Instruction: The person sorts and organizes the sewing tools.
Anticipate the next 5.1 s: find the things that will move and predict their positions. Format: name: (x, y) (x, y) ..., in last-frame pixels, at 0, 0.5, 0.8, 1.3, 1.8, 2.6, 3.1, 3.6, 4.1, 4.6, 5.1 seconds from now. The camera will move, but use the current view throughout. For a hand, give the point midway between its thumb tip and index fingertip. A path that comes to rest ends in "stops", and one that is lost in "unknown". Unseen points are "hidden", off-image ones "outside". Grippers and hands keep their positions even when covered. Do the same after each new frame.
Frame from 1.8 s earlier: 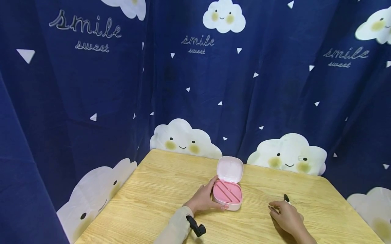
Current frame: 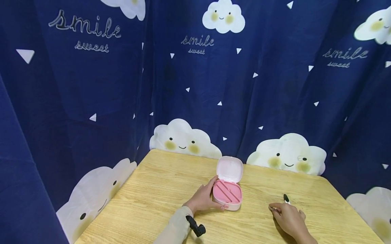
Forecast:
small white sewing tool: (271, 209) (270, 207) (270, 206) (268, 205) (270, 203) (257, 197) (246, 192) (236, 190) (225, 187) (220, 188) (219, 188)
right hand: (272, 208) (271, 206) (270, 206) (269, 204) (267, 201) (256, 194) (244, 190) (235, 189) (225, 187) (219, 188) (218, 188)

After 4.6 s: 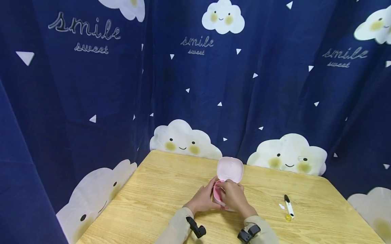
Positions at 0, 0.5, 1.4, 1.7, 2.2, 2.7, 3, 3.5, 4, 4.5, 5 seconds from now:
right hand: (220, 189) (218, 189) (218, 188) (219, 189) (219, 189) (219, 189) (219, 188) (221, 187) (227, 187) (237, 187) (251, 191)

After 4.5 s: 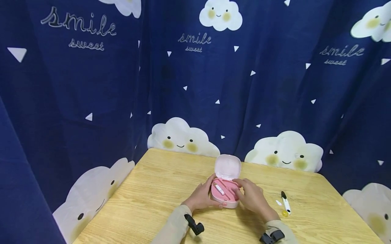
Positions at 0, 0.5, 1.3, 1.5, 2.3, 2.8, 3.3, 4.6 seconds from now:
small yellow thimble: (285, 213) (285, 213) hidden hidden (285, 212) (284, 212) (284, 211) (272, 203)
right hand: (235, 185) (249, 188) (272, 200) (277, 203) (283, 209) (282, 210) (280, 210) (269, 204)

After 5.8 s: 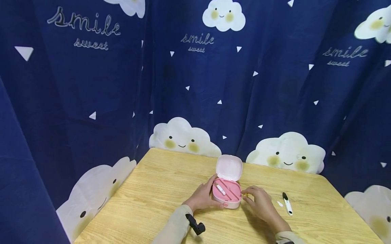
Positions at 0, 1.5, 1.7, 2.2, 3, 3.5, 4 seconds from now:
small yellow thimble: (244, 195) (226, 195) stops
right hand: (243, 195) (224, 195) stops

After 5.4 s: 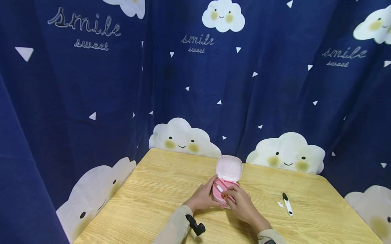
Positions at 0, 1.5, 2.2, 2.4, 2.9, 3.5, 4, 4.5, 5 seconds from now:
right hand: (225, 196) (251, 183) (281, 186) (286, 189) (289, 198) (288, 202) (289, 203) (289, 201) (290, 200)

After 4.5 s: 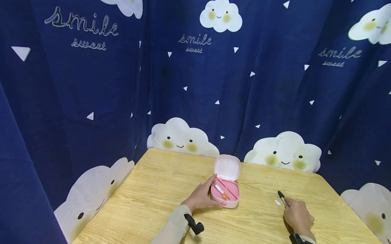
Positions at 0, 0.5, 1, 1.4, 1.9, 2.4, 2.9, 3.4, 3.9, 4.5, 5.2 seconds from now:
black and white thread snips: (283, 199) (283, 197) (283, 194) (279, 192) (270, 187) (258, 185) (244, 184) (230, 185) (226, 185) (224, 186) (223, 186)
right hand: (286, 200) (288, 198) (287, 197) (283, 195) (273, 191) (260, 188) (246, 187) (234, 189) (231, 189) stops

